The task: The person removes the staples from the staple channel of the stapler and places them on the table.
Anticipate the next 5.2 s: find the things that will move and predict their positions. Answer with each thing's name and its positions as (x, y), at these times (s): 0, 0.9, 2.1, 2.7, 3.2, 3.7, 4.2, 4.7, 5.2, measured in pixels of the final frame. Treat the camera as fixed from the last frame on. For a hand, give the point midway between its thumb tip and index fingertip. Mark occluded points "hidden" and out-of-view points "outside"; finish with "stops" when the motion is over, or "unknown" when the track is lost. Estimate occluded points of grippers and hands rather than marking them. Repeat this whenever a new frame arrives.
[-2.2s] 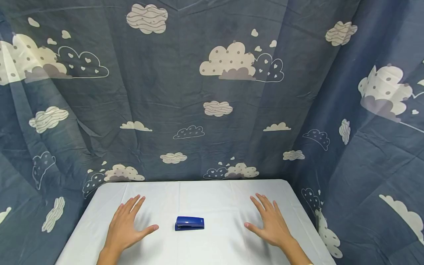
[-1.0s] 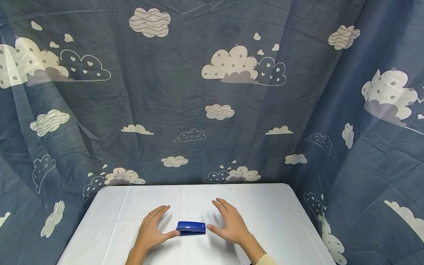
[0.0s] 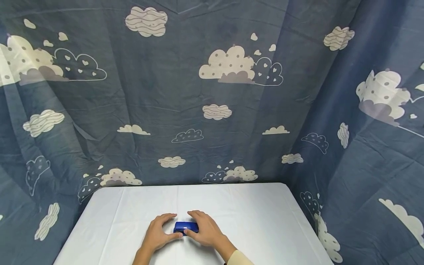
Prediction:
blue stapler: (187, 227) (185, 228) (191, 229) (195, 231) (200, 231) (201, 231) (200, 230) (199, 230) (195, 231)
right hand: (193, 219) (188, 225) (198, 219) (209, 216) (222, 220) (226, 224) (224, 219) (211, 217) (202, 225)

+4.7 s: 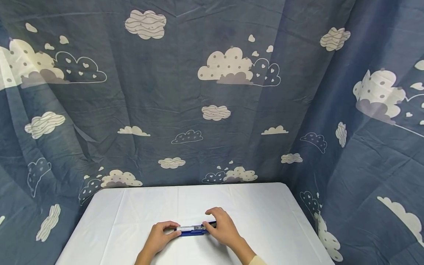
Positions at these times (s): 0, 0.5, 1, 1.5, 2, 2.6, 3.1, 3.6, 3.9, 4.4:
blue stapler: (199, 230) (196, 231) (193, 232) (191, 232) (191, 232) (190, 233) (190, 232) (194, 232) (197, 231) (200, 230)
silver strip of staples: (189, 228) (189, 228) (189, 228) (189, 228) (190, 228) (189, 227) (190, 227) (194, 225) (199, 223) (210, 218)
right hand: (211, 217) (202, 225) (200, 228) (199, 229) (199, 229) (197, 225) (197, 225) (202, 223) (206, 221) (218, 217)

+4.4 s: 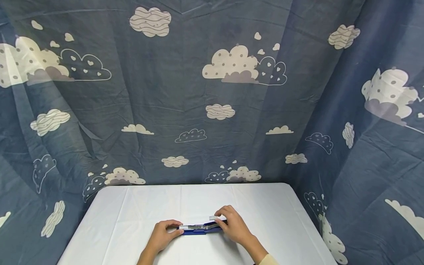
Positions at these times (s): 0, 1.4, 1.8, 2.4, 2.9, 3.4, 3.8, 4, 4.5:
silver strip of staples: (213, 218) (241, 223) (240, 225) stops
right hand: (221, 217) (248, 221) (247, 223) (246, 225) (246, 225) (248, 215) (239, 208) (234, 207) (216, 211)

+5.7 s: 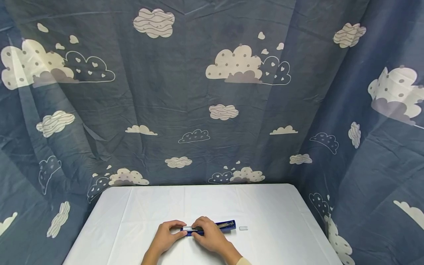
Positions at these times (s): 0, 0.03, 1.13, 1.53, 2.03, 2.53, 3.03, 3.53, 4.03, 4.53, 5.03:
blue stapler: (197, 231) (197, 231) (196, 232) (197, 231) (196, 230) (196, 230) (197, 230) (196, 232) (200, 232) (205, 232) (206, 231)
silver strip of staples: (187, 228) (187, 228) (188, 228) (187, 228) (187, 228) (187, 228) (189, 226) (193, 224) (200, 223) (208, 220) (221, 216)
right hand: (199, 229) (198, 230) (198, 230) (197, 227) (196, 226) (195, 225) (197, 223) (202, 222) (208, 220) (217, 218) (230, 215)

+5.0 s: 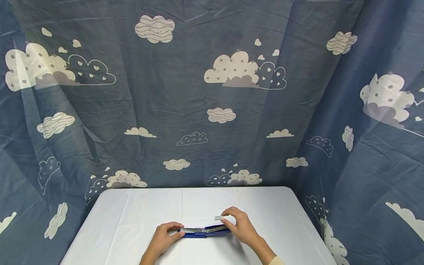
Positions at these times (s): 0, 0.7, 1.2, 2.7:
silver strip of staples: (219, 218) (236, 218) (246, 219) (251, 230)
right hand: (227, 216) (244, 216) (254, 218) (258, 228)

